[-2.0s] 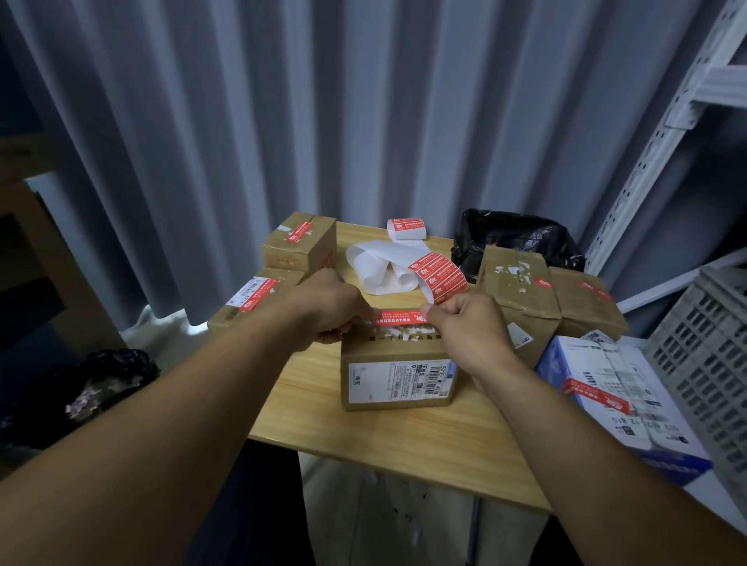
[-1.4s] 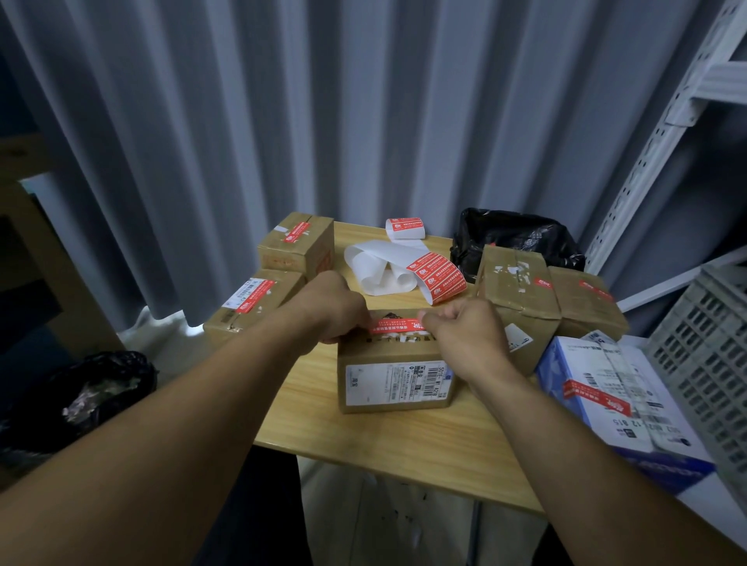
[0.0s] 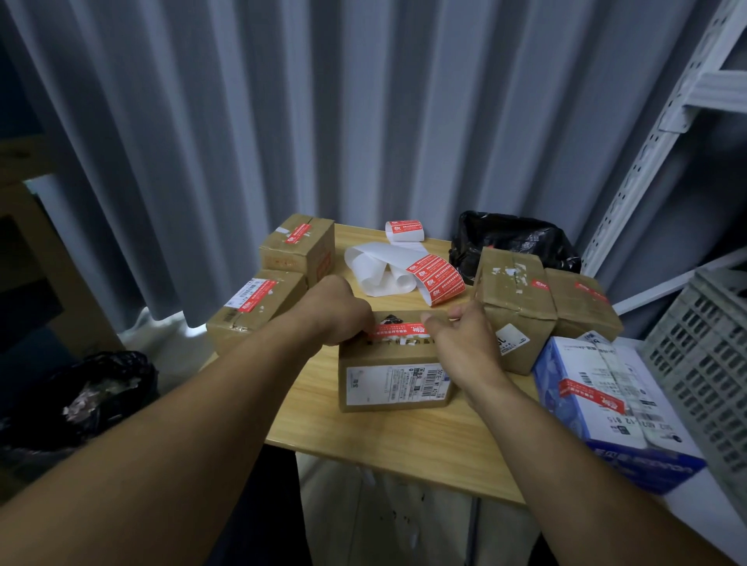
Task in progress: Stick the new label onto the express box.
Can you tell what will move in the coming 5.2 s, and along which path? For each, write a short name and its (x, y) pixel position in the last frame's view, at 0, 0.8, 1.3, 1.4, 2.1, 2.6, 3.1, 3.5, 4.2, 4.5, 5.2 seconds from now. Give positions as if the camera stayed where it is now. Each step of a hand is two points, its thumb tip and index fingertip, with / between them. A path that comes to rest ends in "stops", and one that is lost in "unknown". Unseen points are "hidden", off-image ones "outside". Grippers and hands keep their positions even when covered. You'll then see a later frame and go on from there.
brown cardboard box with printed logo: (396, 361) (396, 361) (393, 361) (392, 361) (389, 362) (383, 363) (382, 364) (384, 363) (392, 337) (399, 333) (392, 331)
red label sticker: (400, 330) (402, 330) (398, 330) (397, 330) (394, 328) (394, 326) (395, 327) (395, 327) (392, 325) (399, 321) (388, 319)
left hand: (377, 320)/(362, 324) (377, 322)/(364, 326) (373, 321)/(363, 329) (372, 321)/(362, 328) (370, 319)/(362, 325) (345, 314)/(350, 316) (348, 315)/(349, 316) (355, 316)/(354, 318) (350, 276)/(347, 302) (352, 286)/(347, 305) (339, 288)/(339, 304)
right hand: (428, 307)/(444, 312) (428, 308)/(442, 315) (396, 314)/(448, 307) (395, 311)/(449, 303) (399, 309)/(437, 301) (371, 314)/(430, 294) (370, 315)/(429, 296) (367, 318)/(427, 296) (433, 283)/(444, 312) (400, 320)/(435, 300) (410, 315)/(423, 305)

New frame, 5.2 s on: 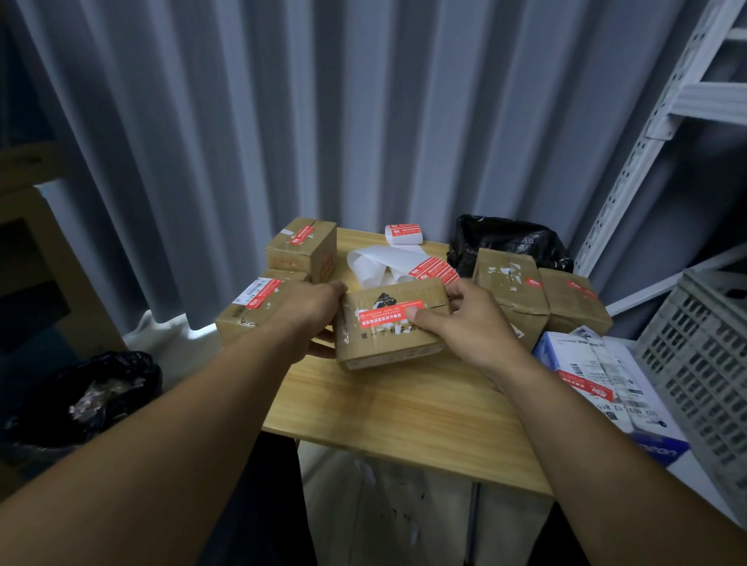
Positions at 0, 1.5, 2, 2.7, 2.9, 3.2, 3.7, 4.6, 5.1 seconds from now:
brown cardboard box with printed logo: (393, 324) (396, 329) (393, 321) (394, 319) (395, 316) (397, 311) (392, 305) (374, 294) (381, 290)
worn red label sticker: hidden (397, 304) (400, 295) (398, 294) (400, 291) (398, 290) (394, 288) (391, 288) (402, 297)
left hand: (343, 285)/(343, 300) (379, 314)/(365, 302) (388, 314)/(368, 304) (389, 313)/(367, 303) (391, 316)/(371, 308) (388, 326)/(368, 312) (387, 323)/(372, 311) (385, 318)/(348, 269) (376, 320)/(346, 262)
right hand: (410, 309)/(423, 300) (424, 314)/(432, 296) (407, 323)/(402, 320) (409, 313)/(403, 317) (401, 306)/(399, 312) (406, 302)/(399, 311) (406, 303)/(396, 305) (427, 296)/(417, 299) (408, 298)/(405, 301)

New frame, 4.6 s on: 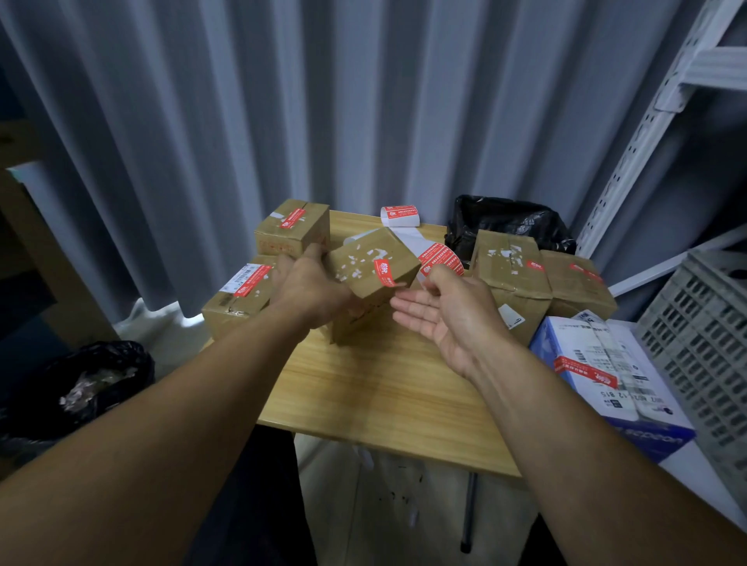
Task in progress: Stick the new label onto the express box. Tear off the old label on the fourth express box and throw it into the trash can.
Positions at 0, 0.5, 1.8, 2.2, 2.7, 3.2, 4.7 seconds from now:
brown cardboard box with printed logo: (368, 280) (375, 275) (390, 327) (387, 333) stops
worn red label sticker: (385, 273) (397, 282) (418, 244) (415, 241) (436, 210) (447, 197) (515, 164)
left hand: (379, 305)/(340, 254) (371, 307)/(338, 246) (362, 333)/(361, 274) (396, 219)/(399, 209) (429, 185)/(432, 193) (434, 199)/(442, 199) (507, 161)/(518, 159)
right hand: (423, 281)/(413, 284) (403, 284)/(401, 286) (424, 271)/(427, 266) (420, 256)/(422, 252) (443, 221)/(446, 217) (452, 197)/(455, 199) (517, 161)/(516, 159)

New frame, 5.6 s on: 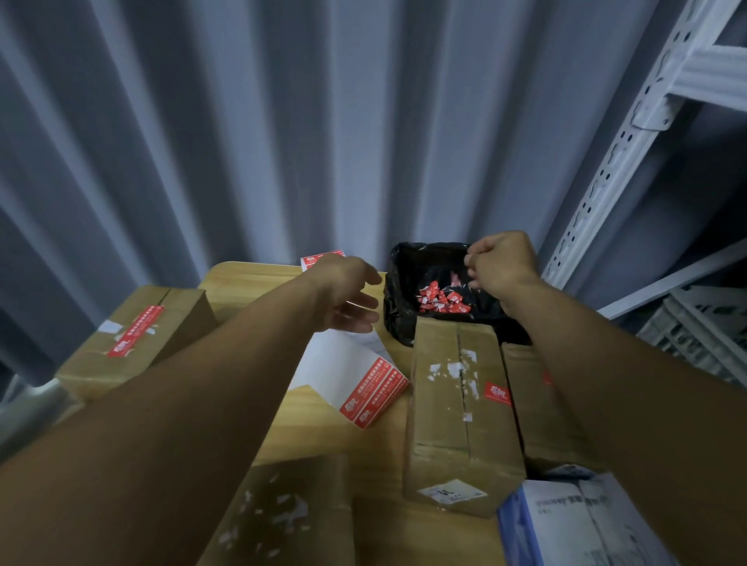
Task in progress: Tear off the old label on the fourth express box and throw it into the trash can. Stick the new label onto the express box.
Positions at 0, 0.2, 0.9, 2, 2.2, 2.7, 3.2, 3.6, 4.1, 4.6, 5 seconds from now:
red label sticker: hidden hidden hidden (290, 330) (291, 329) (300, 317) (363, 296) (368, 308) (326, 342) (268, 422) (243, 472)
white backing strip of red labels: (348, 368) (348, 368) (348, 368) (299, 341) (300, 341) (310, 338) (320, 338) (312, 349) (265, 413) stops
left hand: (376, 284)/(374, 289) (366, 287)/(367, 291) (292, 334)/(291, 337) (278, 309)/(274, 310) (280, 309)/(275, 313) (290, 294)/(284, 296) (314, 288)/(304, 301) (287, 296)/(286, 301) (238, 316)/(244, 309) (209, 414)/(230, 387) (189, 479)/(198, 456)
right hand: (470, 257)/(463, 260) (452, 256)/(451, 265) (367, 357)/(362, 351) (313, 335)/(302, 309) (314, 328)/(302, 307) (322, 315)/(320, 315) (394, 299)/(396, 299) (392, 312)/(396, 310) (355, 345)/(360, 345) (306, 416)/(307, 422) (284, 464)/(287, 466)

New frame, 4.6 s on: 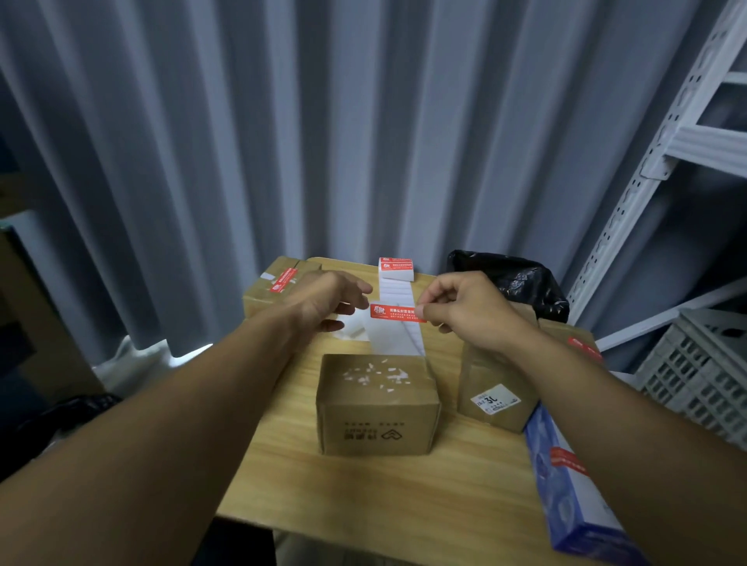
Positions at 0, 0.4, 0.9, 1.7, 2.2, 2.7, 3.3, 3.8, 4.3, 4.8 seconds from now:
red label sticker: (396, 313) (380, 339) (375, 360) (377, 375) stops
left hand: (360, 307)/(371, 296) (349, 339)/(354, 328) (344, 362)/(345, 353) (350, 376)/(343, 366) stops
right hand: (415, 314)/(420, 312) (403, 336)/(406, 336) (398, 357)/(401, 355) (399, 370)/(405, 365) (390, 377)/(405, 370) (391, 378)/(403, 371) (395, 376)/(404, 368) (391, 379)/(403, 374) (390, 381)/(405, 372) (398, 353)/(419, 363)

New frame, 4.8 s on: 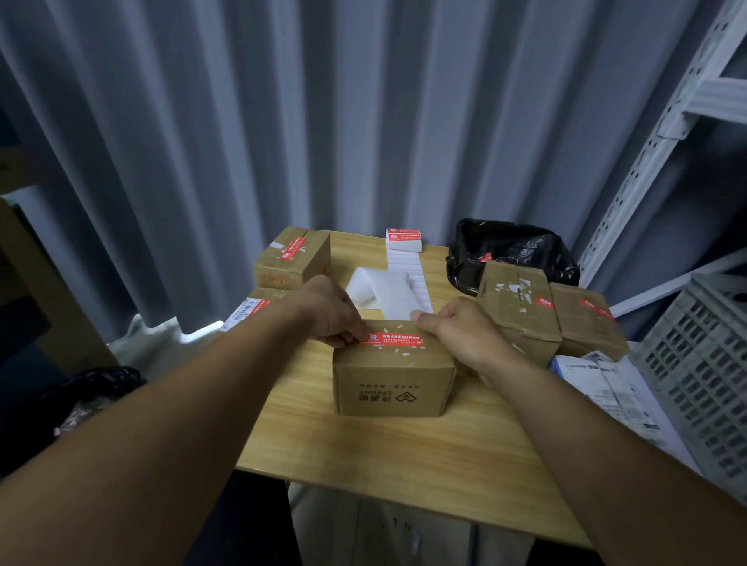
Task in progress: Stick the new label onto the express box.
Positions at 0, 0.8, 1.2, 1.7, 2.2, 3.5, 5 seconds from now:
brown cardboard box with printed logo: (393, 369) (391, 369) (390, 369) (390, 369) (386, 369) (345, 357) (334, 311)
red label sticker: (392, 340) (386, 339) (388, 338) (387, 338) (389, 337) (345, 329) (335, 288)
left hand: (366, 338)/(358, 328) (367, 332)/(358, 328) (367, 331)/(360, 328) (359, 322)/(359, 328) (351, 316)/(351, 323) (306, 396)/(314, 346) (319, 323)/(325, 297)
right hand: (411, 314)/(432, 325) (397, 324)/(438, 314) (396, 323)/(432, 316) (391, 322)/(428, 311) (374, 322)/(424, 309) (362, 313)/(373, 304) (386, 338)/(390, 327)

